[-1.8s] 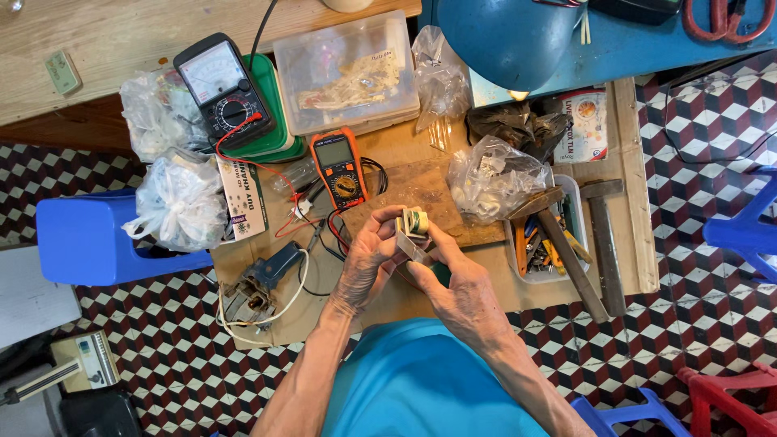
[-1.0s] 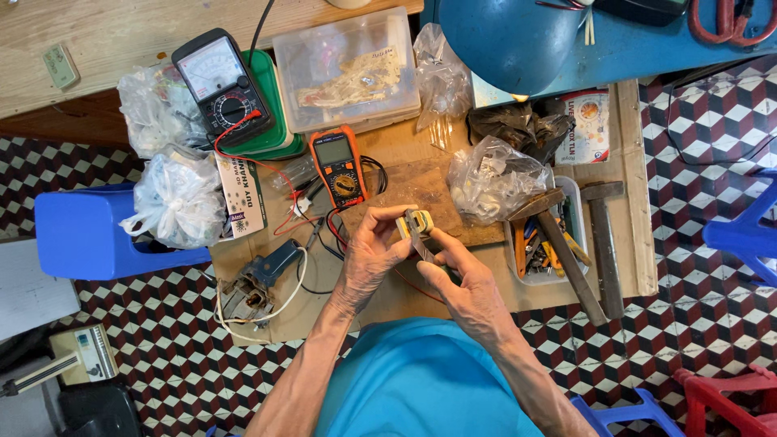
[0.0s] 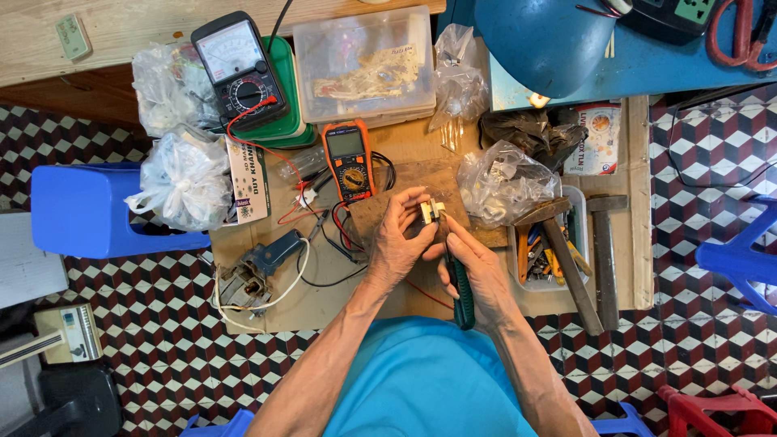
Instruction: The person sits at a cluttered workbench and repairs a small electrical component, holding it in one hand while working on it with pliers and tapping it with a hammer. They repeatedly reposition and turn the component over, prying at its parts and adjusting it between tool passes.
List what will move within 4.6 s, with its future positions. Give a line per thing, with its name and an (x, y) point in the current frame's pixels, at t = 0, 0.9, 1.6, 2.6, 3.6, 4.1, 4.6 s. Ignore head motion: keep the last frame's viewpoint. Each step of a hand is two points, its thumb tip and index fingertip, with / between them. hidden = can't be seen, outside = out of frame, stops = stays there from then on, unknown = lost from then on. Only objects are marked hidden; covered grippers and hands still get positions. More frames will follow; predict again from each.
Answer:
green-handled utility knife: (459, 279) (448, 273) (507, 285) (532, 264) stops
wooden-handled hammer: (562, 257) (562, 257) (562, 257) (570, 221) (450, 227) (446, 229) (438, 237)
left hand: (434, 226)/(421, 190) (433, 225)/(419, 190) (444, 231)/(433, 202) (444, 217)/(433, 194) stops
right hand: (455, 236)/(446, 214) (443, 239)/(439, 216) (504, 237)/(501, 225) (557, 246)/(562, 239) (472, 243)/(479, 208) (472, 248)/(475, 212) (463, 246)/(467, 210)

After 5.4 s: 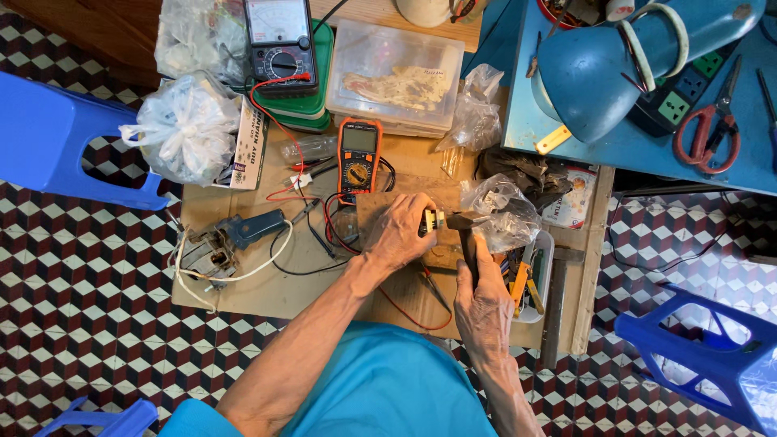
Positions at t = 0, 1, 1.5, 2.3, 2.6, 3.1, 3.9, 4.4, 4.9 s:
small yellow transformer: (431, 220) (433, 219) (432, 221) (417, 210) (419, 208) (425, 215) (353, 225) (388, 220) (380, 219)
wooden-handled hammer: (467, 240) (468, 237) (459, 235) (467, 247) (460, 238) (459, 232) (418, 251) (450, 248) (413, 231)
left hand: (434, 226)/(429, 209) (435, 230)/(434, 207) (438, 232)/(437, 206) (421, 219)/(419, 194) (425, 224)/(419, 193) (431, 232)/(428, 203) (358, 240)/(347, 214) (391, 236)/(386, 207) (386, 233)/(383, 207)
right hand: (463, 267)/(481, 236) (462, 257)/(474, 232) (457, 258)/(468, 230) (459, 267)/(472, 240) (451, 260)/(467, 233) (452, 253)/(469, 224) (413, 275)/(426, 242) (443, 270)/(456, 240) (409, 260)/(420, 226)

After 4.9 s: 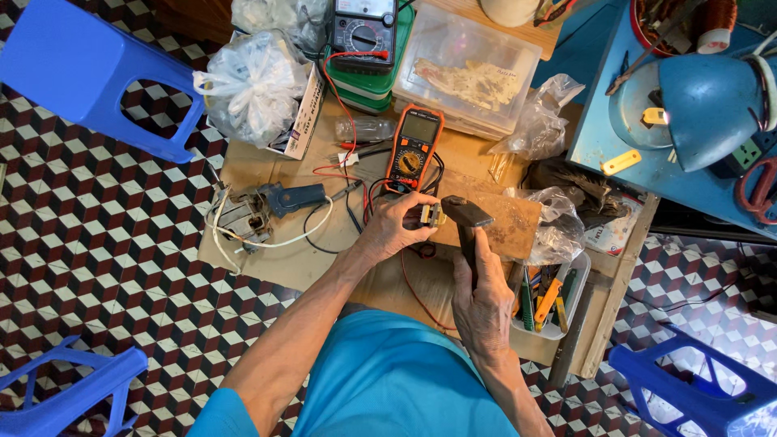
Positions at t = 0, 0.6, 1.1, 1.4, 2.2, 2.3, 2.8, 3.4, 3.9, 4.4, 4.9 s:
wooden-handled hammer: (466, 233) (443, 235) (456, 235) (467, 240) (470, 246) (492, 247) (466, 249) (469, 249) (477, 251) (442, 239) (532, 290)
left hand: (434, 230)/(435, 203) (432, 235)/(431, 207) (431, 233)/(431, 207) (438, 240)/(443, 211) (440, 240)/(443, 213) (442, 239)/(443, 213) (446, 241)/(443, 214) (444, 241)/(442, 214) (434, 235)/(432, 204) stops
right hand: (459, 261)/(477, 229) (445, 263)/(459, 229) (455, 264)/(470, 230) (464, 268)/(483, 234) (464, 273)/(484, 243) (476, 273)/(501, 246) (462, 273)/(480, 246) (467, 271)/(483, 246) (469, 273)/(486, 246) (445, 267)/(459, 233) (523, 311)/(541, 291)

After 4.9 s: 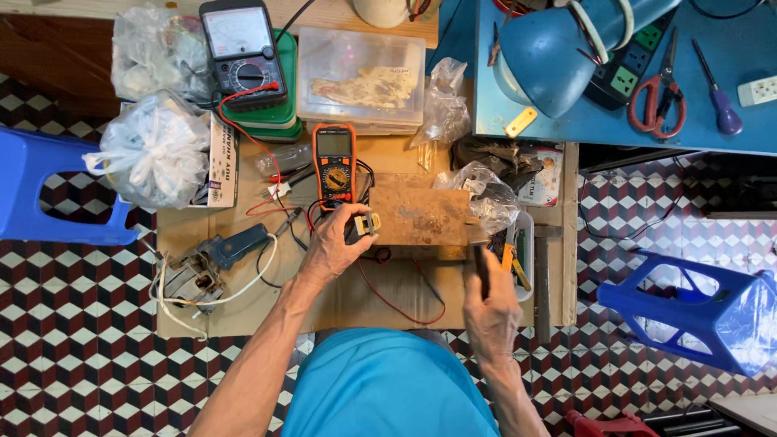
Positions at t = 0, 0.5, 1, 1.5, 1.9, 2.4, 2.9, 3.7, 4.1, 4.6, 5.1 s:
small yellow transformer: (365, 223) (370, 225) (359, 230) (410, 217) (410, 217) (410, 217) (455, 200) (437, 204) (435, 203) (434, 209) (434, 215)
green-handled utility knife: (479, 264) (479, 258) (479, 252) (480, 264) (484, 292) (473, 291) (474, 261) (453, 257) (461, 257) (466, 268) (460, 269)
wooden-handled hammer: (478, 255) (521, 259) stops
rusty rectangular metal block: (421, 216) (421, 216) (421, 216) (421, 216) (406, 223) (421, 215) (412, 213) stops
left hand: (374, 238)/(363, 209) (374, 240)/(365, 214) (360, 246)/(347, 219) (397, 240)/(373, 198) (366, 223)/(364, 213) (409, 224)/(391, 191) (447, 214)/(448, 185) (429, 222)/(422, 194) (429, 222)/(422, 196) (427, 232)/(415, 205) (429, 235)/(420, 208)
right hand: (476, 277)/(487, 253) (469, 230)/(478, 215) (474, 252)/(483, 238) (474, 270)/(485, 252) (492, 277)/(481, 266) (477, 250)/(478, 229) (485, 224)/(477, 208) (450, 213)/(435, 199) (459, 211)/(446, 197) (468, 221)/(446, 207) (461, 224)/(446, 206)

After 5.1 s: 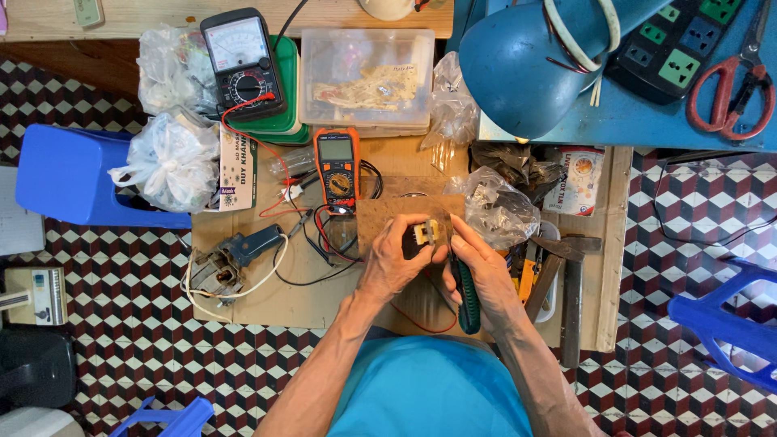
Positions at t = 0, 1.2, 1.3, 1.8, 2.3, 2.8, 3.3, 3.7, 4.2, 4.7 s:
right hand: (460, 241)/(452, 217) (454, 237)/(445, 220) (455, 236)/(444, 220) (456, 237)/(443, 219) (453, 235)/(439, 219) (450, 238)/(442, 221) (447, 238)/(442, 222) (455, 237)/(448, 222) (447, 241)/(444, 220) (445, 237)/(441, 217)

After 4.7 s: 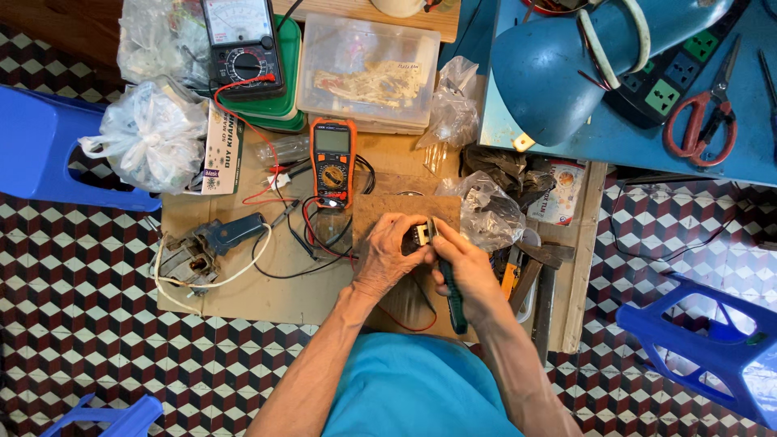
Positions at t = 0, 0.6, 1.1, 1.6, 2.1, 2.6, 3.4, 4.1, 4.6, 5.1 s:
green-handled utility knife: (452, 288) (520, 257) (518, 268) (472, 302) (451, 297) (448, 295) (452, 281) (449, 283) (444, 293) (447, 286)
left hand: (424, 247)/(421, 219) (425, 243)/(422, 216) (422, 242)/(413, 216) (426, 248)/(419, 218) (422, 261)/(415, 222) (416, 262)/(413, 226) (419, 261)/(413, 227) (424, 259)/(416, 228) (418, 259)/(417, 229) (410, 255)/(417, 235)
right hand: (438, 239)/(433, 220) (515, 211)/(503, 194) (518, 224)/(502, 214) (468, 263)/(456, 229) (442, 286)/(445, 238) (441, 291)/(441, 241) (437, 286)/(442, 238) (433, 284)/(436, 243) (439, 290)/(438, 246) (436, 293)/(440, 247)

